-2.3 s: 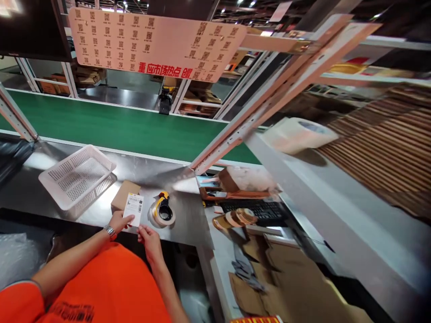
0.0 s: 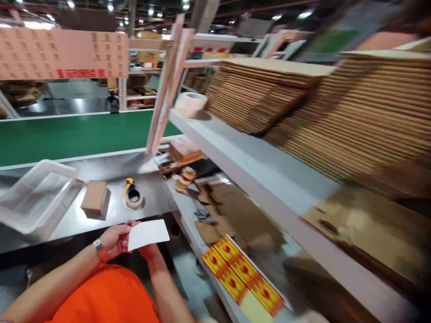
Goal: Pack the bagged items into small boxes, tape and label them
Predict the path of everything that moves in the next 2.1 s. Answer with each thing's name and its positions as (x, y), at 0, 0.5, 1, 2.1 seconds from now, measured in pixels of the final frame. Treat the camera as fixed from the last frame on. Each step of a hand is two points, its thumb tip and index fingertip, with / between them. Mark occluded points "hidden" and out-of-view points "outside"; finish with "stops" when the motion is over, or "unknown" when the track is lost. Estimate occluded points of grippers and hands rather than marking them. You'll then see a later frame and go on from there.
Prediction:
white shipping label: (148, 234) (117, 211) (97, 196) (103, 199)
left hand: (131, 229)/(127, 232) (91, 215)/(93, 222) (82, 213)/(82, 215) (75, 220)/(79, 217)

